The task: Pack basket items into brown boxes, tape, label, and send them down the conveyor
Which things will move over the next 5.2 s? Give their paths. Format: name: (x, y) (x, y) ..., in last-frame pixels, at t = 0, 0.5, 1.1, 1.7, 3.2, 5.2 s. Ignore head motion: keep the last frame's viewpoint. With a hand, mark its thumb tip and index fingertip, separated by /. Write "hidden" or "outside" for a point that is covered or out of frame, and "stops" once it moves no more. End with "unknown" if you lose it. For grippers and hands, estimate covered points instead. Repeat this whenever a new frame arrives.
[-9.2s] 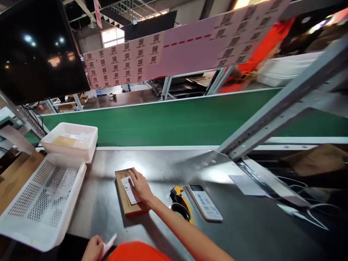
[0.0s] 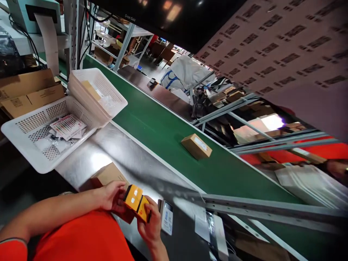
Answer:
brown cardboard box: (111, 187) (111, 187) (111, 187) (111, 187) (124, 195) hidden
yellow tape dispenser: (137, 202) (136, 201) (133, 198) (120, 186) (145, 216) (158, 200)
right hand: (140, 211)/(143, 205) (139, 212)/(143, 204) (135, 213)/(131, 193) (126, 201)/(118, 183) (149, 236)/(139, 211) unknown

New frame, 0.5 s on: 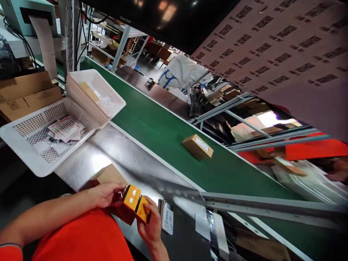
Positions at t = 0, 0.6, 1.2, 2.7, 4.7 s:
brown cardboard box: (111, 188) (111, 188) (111, 188) (124, 196) hidden
yellow tape dispenser: (136, 202) (132, 200) (119, 187) (145, 217) (158, 200)
right hand: (139, 213)/(143, 204) (136, 215)/(130, 195) (125, 203)/(117, 185) (150, 237)/(139, 212) unknown

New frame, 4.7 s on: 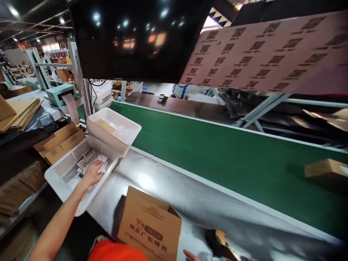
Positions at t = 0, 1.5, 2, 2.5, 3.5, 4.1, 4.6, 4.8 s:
brown cardboard box: hidden outside outside (174, 249) (153, 237) (143, 228) (136, 221) (133, 218)
bunch of pink packets: (94, 162) (150, 235) (173, 260) hidden hidden hidden hidden hidden
bunch of clear bags of parts: (93, 180) (93, 180) (93, 180) (93, 180) (94, 171) (89, 170) (87, 176) (84, 165)
left hand: (101, 176)/(104, 166) (134, 222)/(134, 204) (166, 259)/(166, 245) unknown

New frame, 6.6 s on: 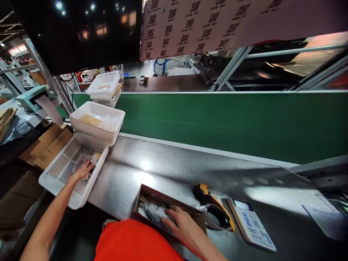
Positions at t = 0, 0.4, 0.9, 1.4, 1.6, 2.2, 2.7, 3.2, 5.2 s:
brown cardboard box: (166, 215) (167, 215) (166, 218) (160, 213) (168, 214) (164, 222) (157, 227) hidden hidden
yellow tape dispenser: (214, 208) (214, 208) (214, 208) (214, 208) (214, 208) (209, 214) (167, 224) (171, 233) hidden
bunch of clear bags of parts: (152, 212) (149, 210) (176, 223) (176, 223) hidden hidden hidden hidden hidden
small bag with black part: (89, 166) (90, 164) (164, 214) hidden hidden hidden hidden hidden hidden
left hand: (92, 165)/(90, 160) (88, 167)/(88, 164) (155, 216)/(160, 209) (165, 229)/(160, 213) (161, 214)/(162, 194) (146, 212)/(153, 206) (146, 212)/(152, 210) unknown
right hand: (163, 214)/(163, 216) (161, 216)/(159, 212) (196, 230)/(194, 219) (175, 244)/(178, 235) (181, 228)/(183, 219) (217, 219)/(219, 214) (186, 246)/(174, 230) (187, 252)/(167, 227) unknown

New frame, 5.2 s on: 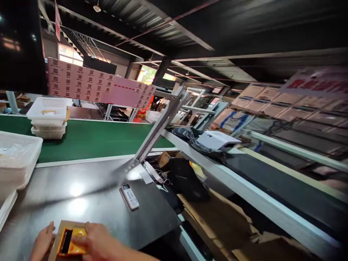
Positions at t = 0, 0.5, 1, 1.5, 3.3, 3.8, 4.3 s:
brown cardboard box: hidden (78, 245) (79, 241) (75, 245) hidden (72, 212) (72, 212)
yellow tape dispenser: hidden (114, 233) (123, 234) (122, 230) (110, 197) stops
white shipping label: outside outside outside outside outside (71, 232) (74, 239)

